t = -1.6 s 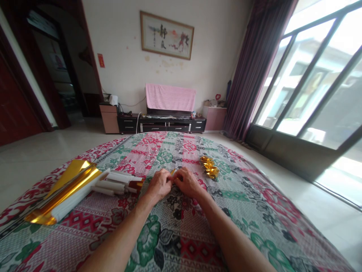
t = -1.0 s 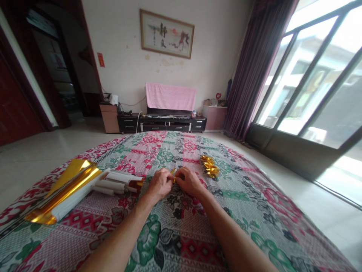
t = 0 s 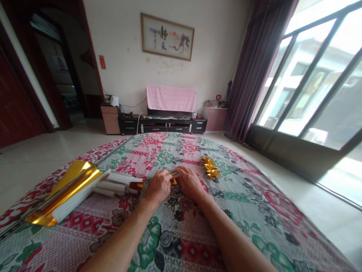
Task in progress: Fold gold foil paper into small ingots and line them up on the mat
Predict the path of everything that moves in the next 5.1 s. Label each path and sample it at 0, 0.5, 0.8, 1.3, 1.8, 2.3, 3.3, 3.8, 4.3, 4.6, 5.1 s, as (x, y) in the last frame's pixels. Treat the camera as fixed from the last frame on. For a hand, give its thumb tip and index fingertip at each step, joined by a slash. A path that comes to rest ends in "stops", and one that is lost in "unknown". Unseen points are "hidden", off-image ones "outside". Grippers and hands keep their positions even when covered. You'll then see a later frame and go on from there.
right hand: (179, 177)/(174, 172) (180, 178)/(176, 178) (181, 178)/(177, 178) (180, 177)/(178, 179) (179, 178)/(175, 176) (180, 179)/(176, 178) (181, 185)/(176, 185) stops

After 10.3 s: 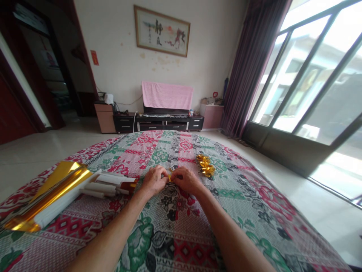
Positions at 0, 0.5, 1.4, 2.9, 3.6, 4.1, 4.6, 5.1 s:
left hand: (165, 178)/(166, 178) (166, 177)/(167, 176) (159, 176)/(167, 173) (172, 178)/(171, 178) (164, 174)/(171, 168) (162, 175)/(167, 175) stops

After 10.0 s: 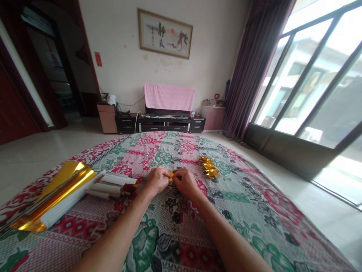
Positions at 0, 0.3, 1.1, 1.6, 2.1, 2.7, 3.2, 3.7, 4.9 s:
left hand: (165, 178)/(170, 178) (167, 178)/(170, 178) (166, 176)/(169, 174) (172, 180)/(172, 180) (168, 176)/(169, 179) (170, 181)/(174, 182) (166, 179)/(174, 182) (166, 178)/(177, 171) (170, 178)/(175, 180)
right hand: (176, 177)/(172, 181) (176, 178)/(172, 181) (181, 174)/(179, 170) (183, 173)/(180, 174) (181, 177)/(175, 178) (180, 178)/(177, 177) (178, 182)/(171, 180) (176, 181)/(172, 181) (177, 181)/(175, 180)

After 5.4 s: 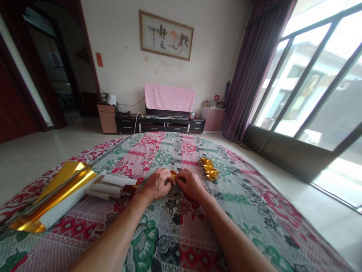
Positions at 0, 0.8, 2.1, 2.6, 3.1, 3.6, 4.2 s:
left hand: (169, 182)/(173, 184) (172, 178)/(173, 181) (171, 178)/(172, 180) (171, 179)/(173, 181) (171, 179)/(174, 181) (168, 178)/(172, 180) (169, 177)/(172, 170)

